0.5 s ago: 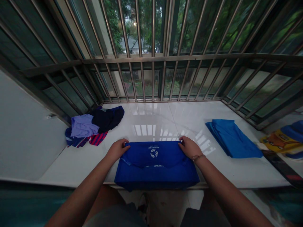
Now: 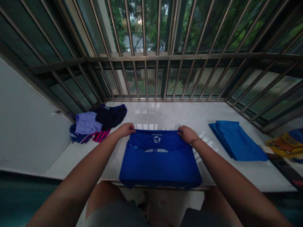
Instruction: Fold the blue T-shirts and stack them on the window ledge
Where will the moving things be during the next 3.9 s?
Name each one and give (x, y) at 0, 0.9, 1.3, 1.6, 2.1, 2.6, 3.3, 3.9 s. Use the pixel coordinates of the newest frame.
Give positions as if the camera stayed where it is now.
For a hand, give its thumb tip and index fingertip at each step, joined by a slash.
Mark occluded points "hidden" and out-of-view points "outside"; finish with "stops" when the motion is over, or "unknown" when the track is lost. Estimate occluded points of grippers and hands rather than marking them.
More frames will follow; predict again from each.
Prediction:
blue printed marathon T-shirt: (159, 158) (162, 160) (161, 159) (161, 159) (161, 158) (161, 158) (163, 141) (163, 144)
left hand: (136, 132)/(132, 131) (133, 142)/(135, 141) (134, 134)/(134, 133) (133, 132)/(131, 133) (132, 132)/(131, 132) (137, 134)/(137, 133) (133, 143)/(135, 144) (130, 142)/(131, 141)
right hand: (179, 133)/(178, 132) (190, 146)/(185, 144) (193, 134)/(192, 131) (188, 136)/(189, 138) (188, 135)/(188, 134) (183, 135)/(182, 134) (195, 150)/(191, 150) (194, 160)/(190, 160)

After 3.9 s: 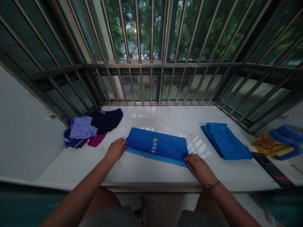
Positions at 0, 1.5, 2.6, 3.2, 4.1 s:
blue printed marathon T-shirt: (157, 146) (155, 156) (153, 156) (154, 161) (153, 166)
left hand: (125, 145)/(127, 144) (134, 151)/(137, 145) (143, 139)/(141, 141) (139, 153)/(141, 152) (137, 186)/(139, 174)
right hand: (186, 160)/(183, 160) (142, 162)/(138, 159) (148, 168)/(144, 166) (143, 196)/(140, 194) (167, 158)/(164, 161)

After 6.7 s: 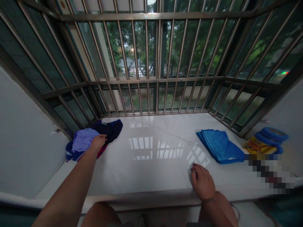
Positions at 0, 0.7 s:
right hand: (193, 171)/(191, 169) (162, 197)/(155, 180)

